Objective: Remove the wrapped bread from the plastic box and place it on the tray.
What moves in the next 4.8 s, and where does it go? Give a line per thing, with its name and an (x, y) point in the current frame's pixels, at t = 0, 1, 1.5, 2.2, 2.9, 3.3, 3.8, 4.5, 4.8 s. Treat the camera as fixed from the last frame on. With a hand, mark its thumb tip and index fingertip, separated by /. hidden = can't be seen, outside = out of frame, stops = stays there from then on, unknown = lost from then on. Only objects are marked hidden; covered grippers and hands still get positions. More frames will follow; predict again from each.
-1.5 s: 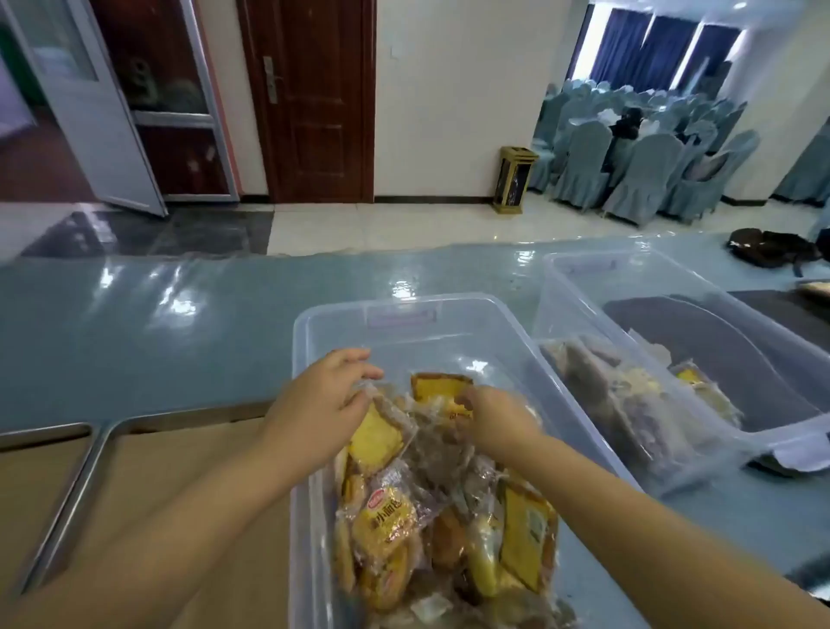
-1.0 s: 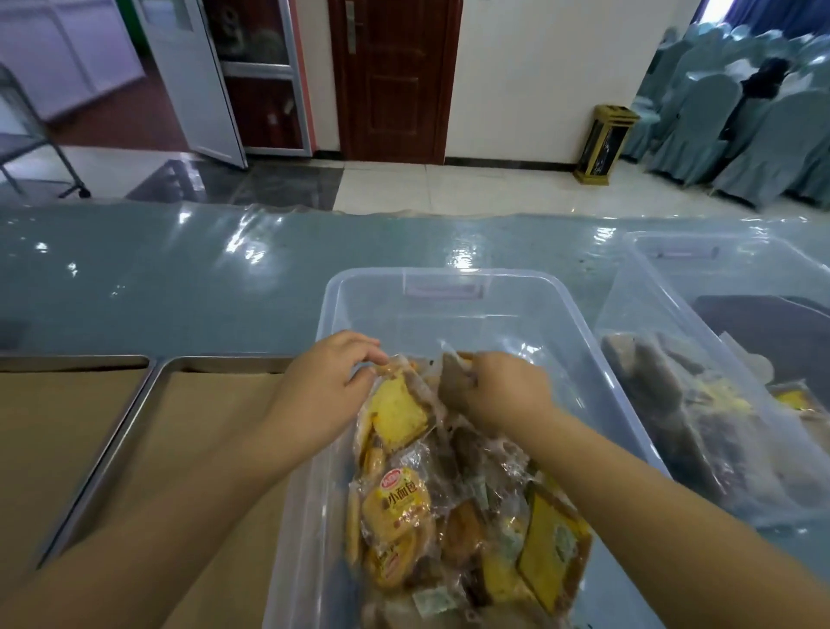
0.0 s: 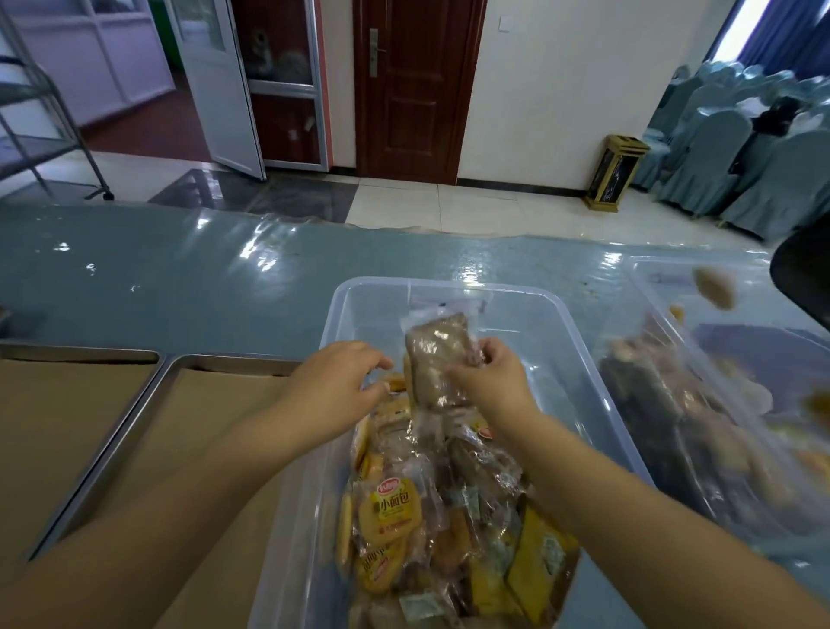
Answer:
wrapped brown bread slice: (438, 358) (372, 335) (368, 336) (370, 337) outside outside outside hidden hidden
wrapped brown bread with green label: hidden (411, 440) (422, 417) (423, 424) (104, 351) outside outside outside outside
left hand: (391, 378)/(395, 357) (371, 332)/(361, 320) (369, 333)/(357, 318) (370, 336)/(358, 323) outside outside outside outside (43, 383)/(77, 361)
right hand: (444, 375)/(459, 360) (480, 472)/(482, 454) (445, 416)/(451, 410) (431, 422)/(448, 411) (114, 342)/(119, 332) outside outside outside (193, 408)/(187, 392)

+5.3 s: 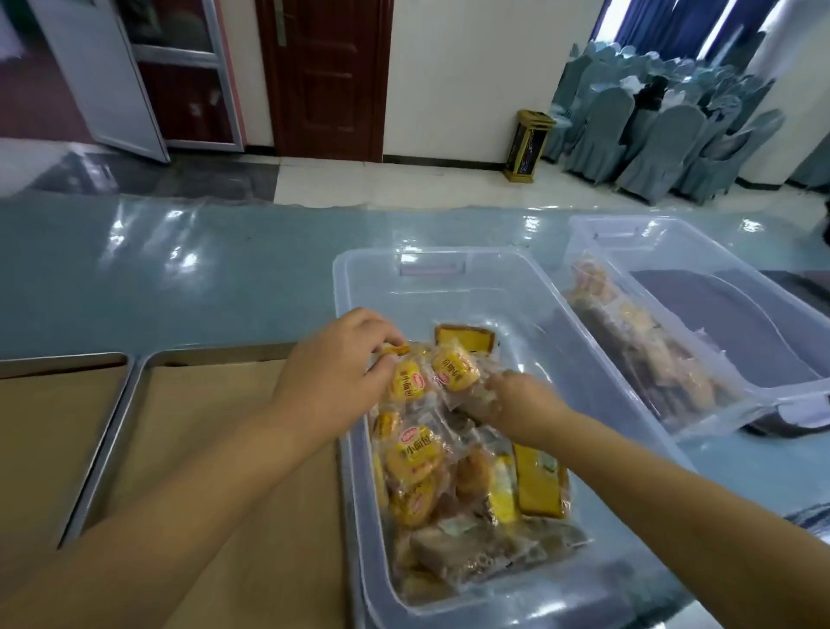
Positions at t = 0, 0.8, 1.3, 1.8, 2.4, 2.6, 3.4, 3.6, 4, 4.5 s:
wrapped brown bread slice: (473, 402) (475, 364) (417, 309) (405, 303) (406, 285) (379, 247) (107, 513) (129, 563) (127, 586) (123, 584)
wrapped brown and yellow bread slices: hidden hidden (477, 366) (460, 350) (463, 340) (449, 304) (136, 535) (185, 568) (202, 582) (225, 559)
left hand: (394, 352)/(405, 344) (437, 331)/(442, 309) (415, 300)/(411, 290) (401, 293)/(396, 281) (399, 279)/(391, 265) (370, 248)/(355, 229) (70, 528)/(50, 517) (77, 594)/(80, 528) (84, 628)/(71, 573) (228, 444)/(233, 418)
right hand: (476, 400)/(485, 388) (491, 357)/(495, 357) (487, 345)/(481, 327) (477, 339)/(470, 327) (480, 330)/(472, 322) (460, 295)/(467, 289) (161, 491)/(174, 480) (201, 553)/(223, 512) (232, 577)/(256, 528) (218, 487)/(217, 445)

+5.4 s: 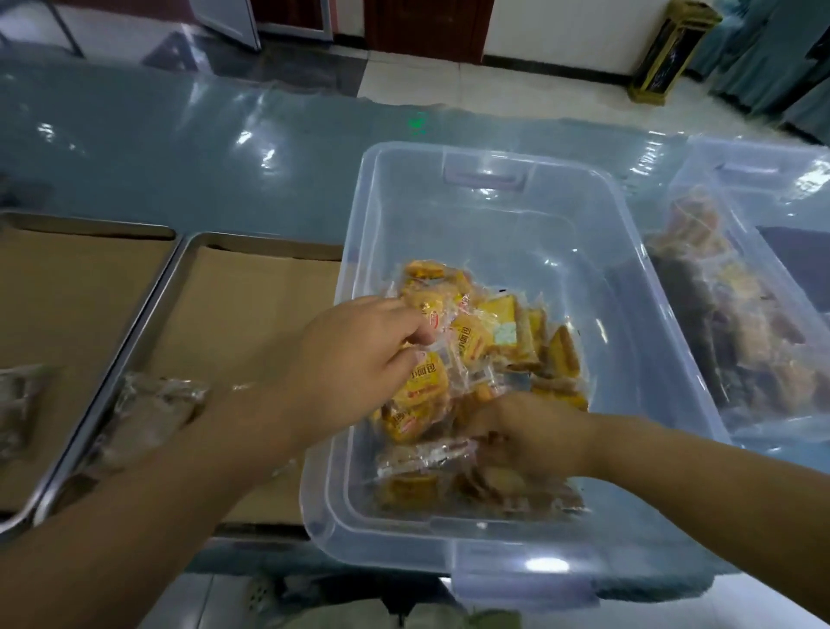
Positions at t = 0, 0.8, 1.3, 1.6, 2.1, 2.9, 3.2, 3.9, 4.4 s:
stack of wrapped yellow and brown bread: (434, 457) (450, 347) (444, 345) (444, 340) (469, 289) (438, 275) (430, 260) (433, 257) (413, 272)
bunch of wrapped yellow bread slices: hidden hidden hidden hidden (571, 441) (561, 422) (566, 443) (536, 370) (544, 375)
left hand: (427, 347)/(435, 340) (431, 347)/(417, 343) (431, 347)/(418, 338) (437, 342)/(424, 332) (420, 252)/(431, 256) (444, 300)/(416, 241) (438, 299)/(410, 247) (442, 299)/(418, 236) (439, 299)/(409, 240)
right hand: (474, 452)/(454, 446) (512, 474)/(491, 449) (499, 462)/(490, 463) (498, 481)/(505, 472) (530, 302)/(513, 301) (561, 415)/(551, 382) (559, 421)/(562, 420) (534, 353)/(532, 337) (550, 361)/(548, 350)

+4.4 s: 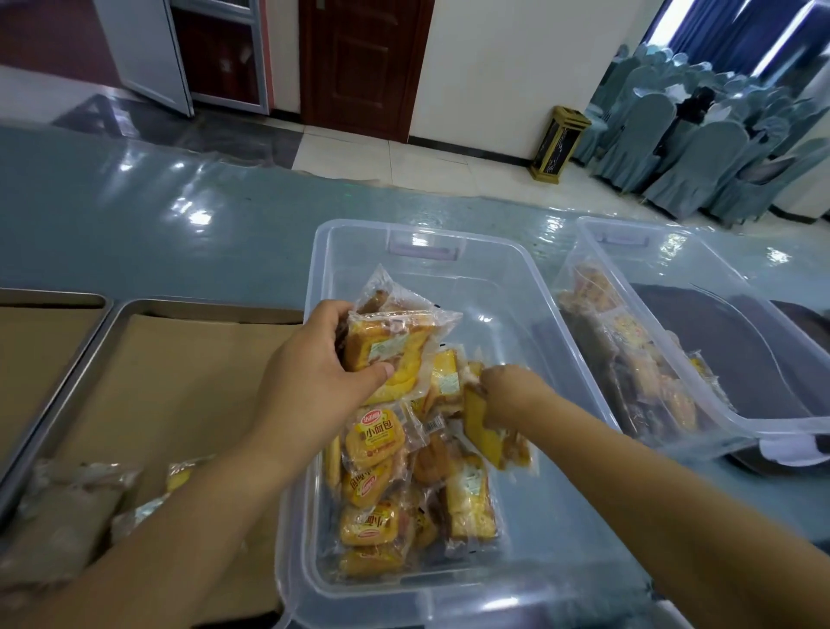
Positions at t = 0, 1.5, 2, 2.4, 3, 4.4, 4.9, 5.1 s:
stack of wrapped yellow and brown bread: (393, 346) outside outside outside outside stops
bunch of wrapped yellow bread slices: (489, 421) outside outside outside outside stops
wrapped yellow bread slice: hidden hidden hidden hidden hidden (457, 379) (456, 362) (448, 354)
left hand: (400, 361)/(374, 313) outside outside outside outside (392, 312)/(397, 299) (392, 324)/(398, 314) (391, 323)/(396, 315)
right hand: (493, 409)/(490, 399) outside outside outside outside (452, 403)/(486, 403) (442, 368)/(476, 392) (428, 363)/(445, 373)

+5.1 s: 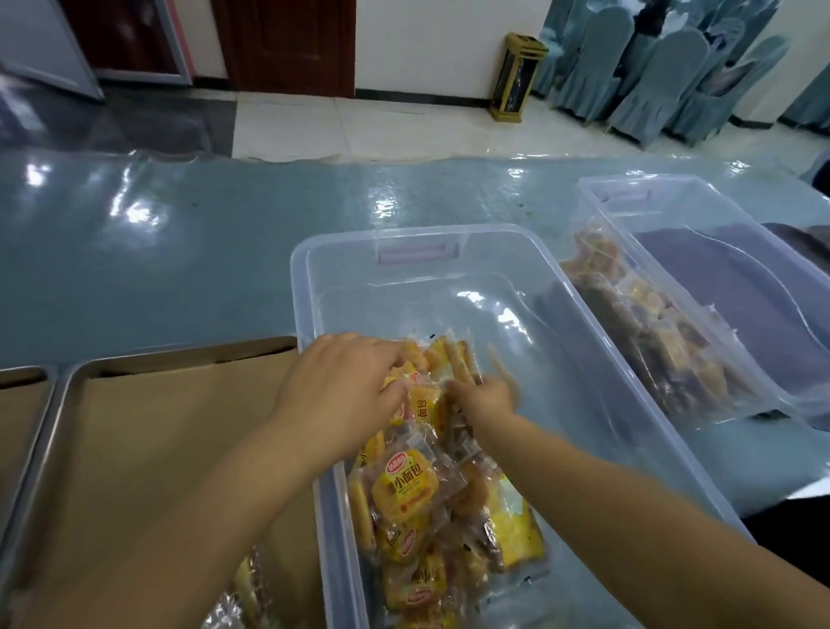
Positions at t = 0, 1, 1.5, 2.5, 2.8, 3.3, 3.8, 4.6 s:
wrapped yellow bread slice: (464, 366) (392, 278) (393, 299) (390, 305) (392, 306) (448, 316) (247, 348) outside
wrapped yellow bread slice: (514, 521) (514, 521) (514, 521) (522, 530) (524, 539) (449, 434) (395, 459) outside
left hand: (409, 371)/(412, 356) (397, 287)/(376, 270) (387, 312)/(372, 309) (391, 317)/(374, 303) (392, 318)/(374, 304) (444, 343)/(435, 315) (282, 414)/(227, 340) outside
right hand: (444, 380)/(462, 384) (501, 360)/(501, 371) (463, 370)/(466, 374) (509, 489)/(493, 466) (527, 523)/(488, 455) (725, 354)/(705, 315) (422, 420)/(418, 336) outside

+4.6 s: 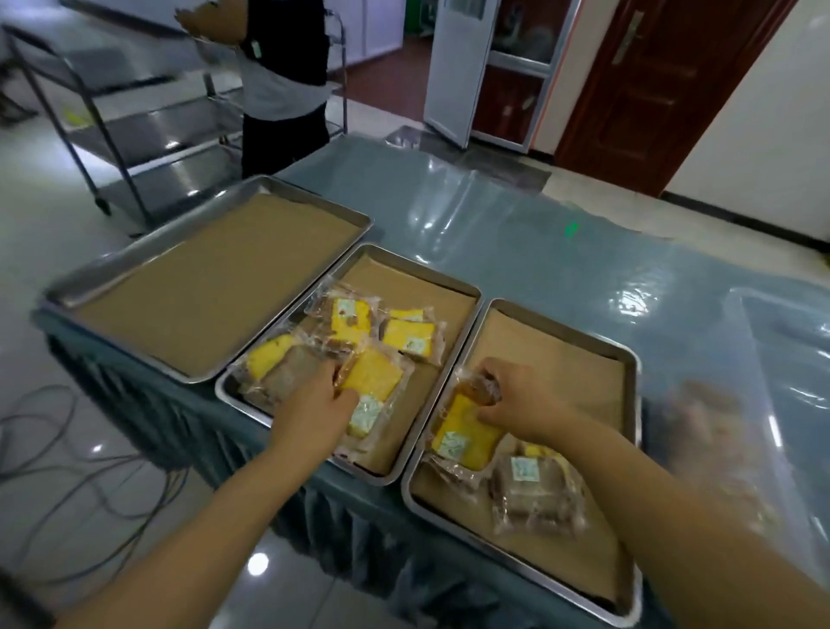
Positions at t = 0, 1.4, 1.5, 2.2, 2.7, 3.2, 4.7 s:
wrapped yellow bread slice: (370, 386) (411, 389) stops
wrapped yellow bread slice: (467, 425) (481, 413) stops
bunch of wrapped small yellow buns: hidden hidden hidden (769, 455) (769, 455) (727, 428) outside
left hand: (351, 392)/(348, 392) (448, 336)/(436, 293) (475, 336)/(468, 296) (769, 403)/(800, 390) (818, 399)/(817, 374) (795, 392)/(800, 370) outside
right hand: (476, 412)/(474, 384) (514, 360)/(512, 345) (536, 357)/(535, 343) outside (811, 466)/(800, 448) (744, 411)/(755, 425) outside

